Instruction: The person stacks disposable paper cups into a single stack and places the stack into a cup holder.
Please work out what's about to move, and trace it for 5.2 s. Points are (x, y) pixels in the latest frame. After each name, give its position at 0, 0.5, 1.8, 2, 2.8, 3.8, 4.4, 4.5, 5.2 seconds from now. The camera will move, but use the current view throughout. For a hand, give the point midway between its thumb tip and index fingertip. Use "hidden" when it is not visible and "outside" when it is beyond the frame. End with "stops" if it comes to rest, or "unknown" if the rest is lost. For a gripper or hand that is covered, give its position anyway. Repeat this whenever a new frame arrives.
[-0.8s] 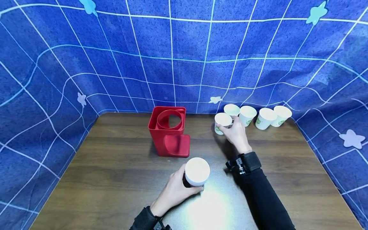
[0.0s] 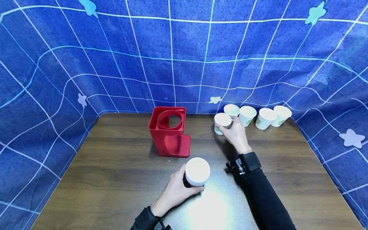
white paper cup with green print: (222, 123) (222, 123) (220, 120) (218, 124) (208, 141) (197, 168) stops
right hand: (220, 121) (221, 122) (218, 120) (216, 123) (208, 141) (196, 166) (197, 172) stops

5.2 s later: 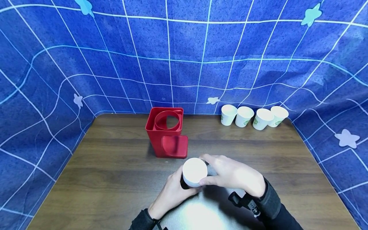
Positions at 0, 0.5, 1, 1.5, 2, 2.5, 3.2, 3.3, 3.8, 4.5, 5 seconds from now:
white paper cup with green print: (263, 119) (263, 119) (263, 119) (263, 119) (261, 118) (260, 117) (259, 118) (258, 119) (258, 125) (257, 122) (250, 123)
right hand: (195, 171) (212, 146) (231, 122) (256, 114) (263, 115) (261, 113) (259, 113) (258, 115) (257, 125) (256, 123) (250, 122)

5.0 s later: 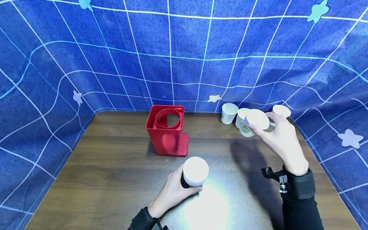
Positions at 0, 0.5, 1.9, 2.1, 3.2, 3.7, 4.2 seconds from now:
white paper cup with green print: (254, 123) (237, 128) (199, 163) (198, 166) (196, 170) stops
right hand: (252, 121) (237, 127) (196, 162) (195, 165) (193, 170) (196, 166) (230, 122)

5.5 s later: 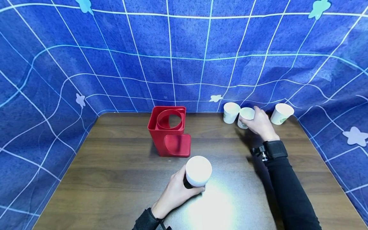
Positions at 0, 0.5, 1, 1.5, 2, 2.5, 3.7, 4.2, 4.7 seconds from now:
white paper cup with green print: (246, 118) (247, 120) (246, 127) (236, 131) (226, 136) (213, 149) (202, 174) stops
right hand: (244, 112) (245, 116) (243, 123) (233, 127) (222, 134) (209, 148) (197, 176) (195, 172) (196, 173)

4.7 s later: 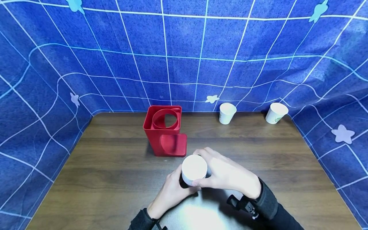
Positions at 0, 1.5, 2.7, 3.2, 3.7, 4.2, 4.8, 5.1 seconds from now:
white paper cup with green print: (227, 113) (226, 113) (227, 124) (224, 125) (215, 132) (202, 150) (196, 161) (195, 164)
right hand: (189, 171) (225, 109) (223, 121) (220, 122) (213, 129) (198, 148) (192, 159) (191, 163)

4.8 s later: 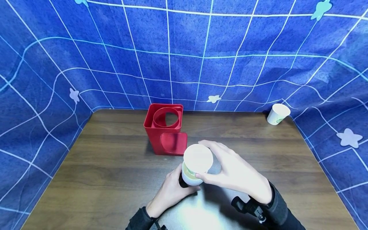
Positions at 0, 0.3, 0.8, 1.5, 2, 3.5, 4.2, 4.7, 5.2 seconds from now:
white paper cup with green print: (278, 114) (278, 114) (278, 114) (278, 114) (278, 114) (278, 114) (276, 114) (274, 118) (264, 125)
right hand: (194, 160) (192, 164) (191, 168) (190, 169) (190, 170) (265, 105) (276, 111) (272, 115) (262, 122)

